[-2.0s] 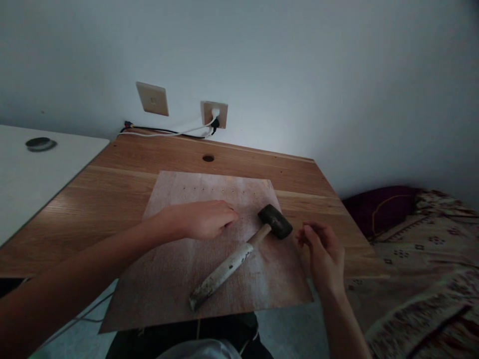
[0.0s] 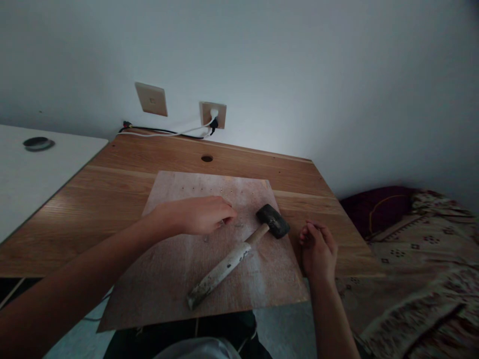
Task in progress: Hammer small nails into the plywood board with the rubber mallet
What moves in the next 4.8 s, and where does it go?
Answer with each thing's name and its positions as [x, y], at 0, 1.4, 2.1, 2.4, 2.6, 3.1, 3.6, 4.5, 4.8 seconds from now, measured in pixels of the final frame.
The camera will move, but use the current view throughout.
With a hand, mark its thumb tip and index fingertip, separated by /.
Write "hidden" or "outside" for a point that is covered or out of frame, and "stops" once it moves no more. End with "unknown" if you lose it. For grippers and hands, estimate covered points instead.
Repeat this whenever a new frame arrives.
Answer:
plywood board: [210, 242] [210, 242] [211, 242] [196, 242] [169, 239] [119, 236] [127, 233] [207, 251] [207, 247]
rubber mallet with white handle: [240, 251] [240, 251] [240, 251] [221, 248] [193, 245] [129, 242] [130, 238] [247, 260] [246, 260]
small metal nail: hidden [200, 202] [200, 202] [186, 198] [170, 198] [125, 200] [121, 194] [207, 220] [208, 216]
small metal nail: hidden [238, 228] [238, 228] [222, 225] [200, 222] [146, 218] [144, 216] [240, 235] [240, 233]
left hand: [217, 222]/[220, 230] [187, 233]/[193, 232] [129, 269]/[135, 253] [104, 259]/[112, 242] [74, 246]/[87, 237] outside/[5, 232] [16, 232]/[20, 228] [117, 277]/[139, 256] [149, 245]/[161, 237]
right hand: [306, 224]/[309, 223] [309, 224]/[311, 225] [290, 248]/[288, 242] [276, 245]/[276, 243] [255, 243]/[255, 242] [200, 244]/[205, 245] [201, 246]/[199, 235] [292, 248]/[293, 244] [283, 250]/[281, 241]

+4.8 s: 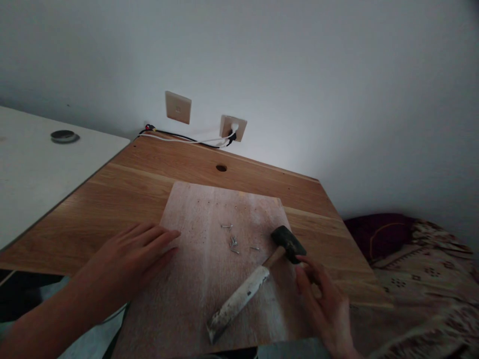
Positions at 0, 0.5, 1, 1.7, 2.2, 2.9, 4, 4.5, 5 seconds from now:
rubber mallet with white handle: [258, 276] [258, 279] [293, 290] [297, 273] [296, 276] [303, 274] [297, 280] stops
small metal nail: [225, 226] hidden hidden [252, 208] [269, 203] [268, 206] hidden [268, 209] [268, 209]
small metal nail: [255, 248] [255, 248] [255, 248] [255, 248] [255, 248] [255, 248] hidden [257, 204] [257, 204]
left hand: [168, 250]/[178, 243] [221, 231]/[221, 230] [225, 219]/[223, 223] [246, 212]/[247, 214] [262, 208]/[270, 206] [264, 210]/[269, 210] [258, 250]/[262, 251] [254, 207]/[259, 208] [254, 207]/[260, 209]
right hand: [298, 269]/[294, 260] [263, 270]/[253, 270] [292, 270]/[289, 256] [286, 244]/[293, 232] [287, 242]/[283, 239] [291, 239]/[289, 247] [287, 242]/[286, 257] stops

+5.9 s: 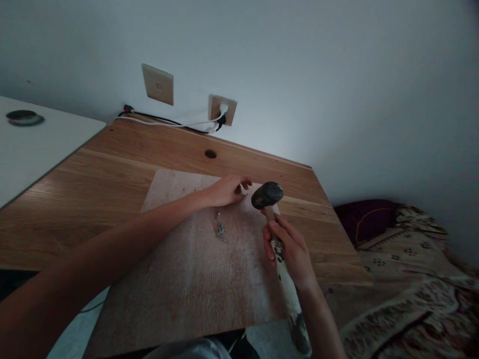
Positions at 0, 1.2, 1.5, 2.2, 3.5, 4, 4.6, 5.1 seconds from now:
rubber mallet with white handle: [280, 257] [276, 270] [269, 250] [263, 267] [263, 268] [250, 238] [263, 269] [261, 269]
left hand: [241, 194]/[250, 188] [234, 196]/[237, 197] [234, 197]/[242, 189] [222, 227]/[221, 231] [221, 194]/[226, 195] [221, 194]/[230, 183] [221, 226]/[222, 230] [216, 185]/[220, 186]
right hand: [266, 220]/[267, 233] [264, 232]/[264, 248] [256, 213]/[255, 225] [250, 228]/[250, 242] [248, 230]/[251, 240] [235, 206]/[238, 215] [250, 231]/[250, 244] [249, 232]/[249, 244]

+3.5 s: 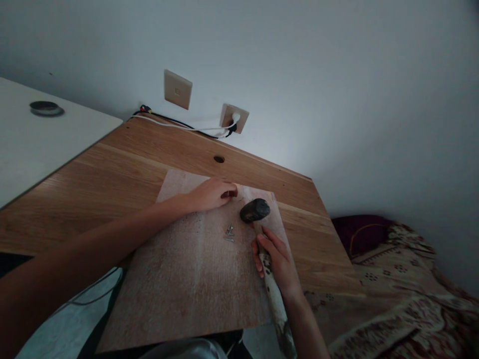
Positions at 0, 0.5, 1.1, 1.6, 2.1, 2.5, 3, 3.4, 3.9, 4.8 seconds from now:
rubber mallet with white handle: [268, 271] [258, 241] [268, 272] [267, 272] [267, 274] [252, 244] [275, 273] [271, 276] [271, 277] [253, 250]
left hand: [228, 197]/[232, 199] [228, 198]/[237, 187] [227, 229]/[228, 232] [224, 188]/[228, 190] [219, 196]/[222, 197] [215, 198]/[227, 185] [228, 233]/[234, 236] [228, 233]/[234, 239] [213, 192]/[215, 194] [209, 195]/[219, 185]
right hand: [256, 233]/[256, 244] [246, 210]/[246, 219] [257, 235]/[255, 248] [257, 235]/[254, 247] [256, 235]/[254, 247] [240, 209]/[239, 214] [264, 236]/[263, 249] [262, 240]/[261, 249] [262, 240]/[261, 253] [240, 214]/[238, 220]

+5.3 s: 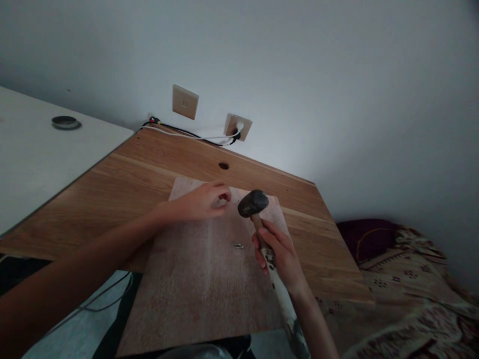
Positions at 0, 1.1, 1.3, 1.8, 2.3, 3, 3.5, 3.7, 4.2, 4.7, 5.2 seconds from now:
rubber mallet with white handle: [271, 266] [273, 276] [272, 276] [237, 238] [283, 279] [278, 282] [277, 282] [277, 284] [253, 268] [239, 252] [238, 264]
small metal nail: hidden [233, 231] [233, 231] [233, 231] [233, 231] [206, 193] [199, 192] [201, 193] stops
left hand: [222, 203]/[224, 199] [209, 198]/[211, 200] [210, 200]/[211, 200] [208, 200]/[216, 186] [237, 238]/[238, 233] [205, 195]/[207, 197] [196, 195]/[200, 197] [197, 197]/[202, 198] [200, 197]/[207, 191] [194, 192]/[205, 181] [194, 191]/[201, 191]
right hand: [254, 225]/[252, 232] [260, 240]/[260, 251] [261, 241]/[261, 250] [222, 210]/[220, 209] [268, 241]/[269, 253] [267, 244]/[266, 249] [267, 244]/[267, 253] [266, 243]/[267, 256] [242, 233]/[243, 241] [229, 219]/[227, 217] [256, 266]/[251, 248]

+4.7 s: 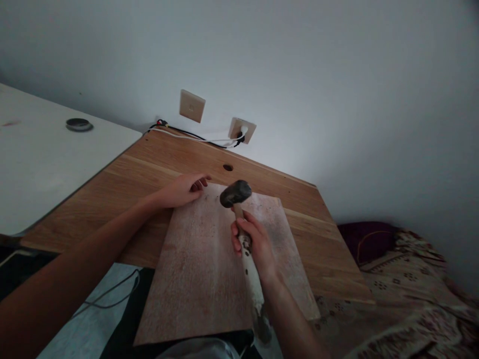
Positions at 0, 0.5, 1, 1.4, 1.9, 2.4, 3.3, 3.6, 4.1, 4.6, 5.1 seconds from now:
plywood board: [227, 253] [227, 253] [232, 255] [302, 250] [306, 249] [255, 248] [232, 250] stops
rubber mallet with white handle: [246, 250] [243, 262] [248, 261] [323, 265] [328, 264] [270, 258] [245, 257] stops
left hand: [201, 192]/[210, 182] [201, 192]/[207, 192] [195, 235]/[199, 226] [268, 248]/[268, 239] [286, 279]/[287, 264] [216, 252]/[219, 250] [225, 182]/[222, 181] [225, 187]/[218, 189] [239, 176]/[230, 184] [230, 197]/[225, 197] [234, 186]/[226, 193]
right hand: [236, 218]/[234, 217] [262, 264]/[256, 247] [287, 281]/[280, 266] [349, 280]/[345, 267] [368, 292]/[371, 286] [345, 309]/[340, 297] [306, 197]/[304, 202] [273, 198]/[275, 204] [276, 187]/[275, 196] [254, 202]/[261, 208] [298, 173]/[295, 182]

